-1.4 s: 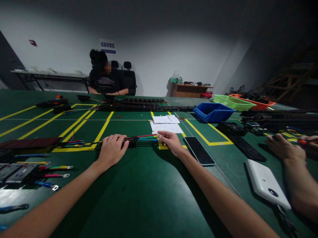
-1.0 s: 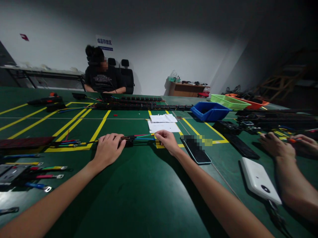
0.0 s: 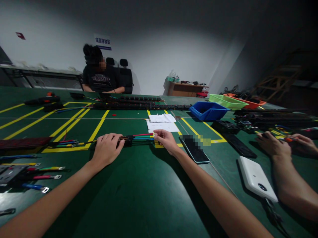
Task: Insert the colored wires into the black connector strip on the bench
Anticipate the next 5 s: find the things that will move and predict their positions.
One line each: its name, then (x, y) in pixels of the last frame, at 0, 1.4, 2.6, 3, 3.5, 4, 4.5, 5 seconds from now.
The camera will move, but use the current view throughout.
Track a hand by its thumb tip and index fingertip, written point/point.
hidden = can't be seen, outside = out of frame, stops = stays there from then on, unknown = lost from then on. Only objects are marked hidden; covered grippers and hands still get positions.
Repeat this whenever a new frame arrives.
right hand: (154, 137)/(153, 132) (152, 135)/(156, 134) (152, 136)/(153, 135) (154, 129)/(154, 134) (153, 135)/(155, 136) stops

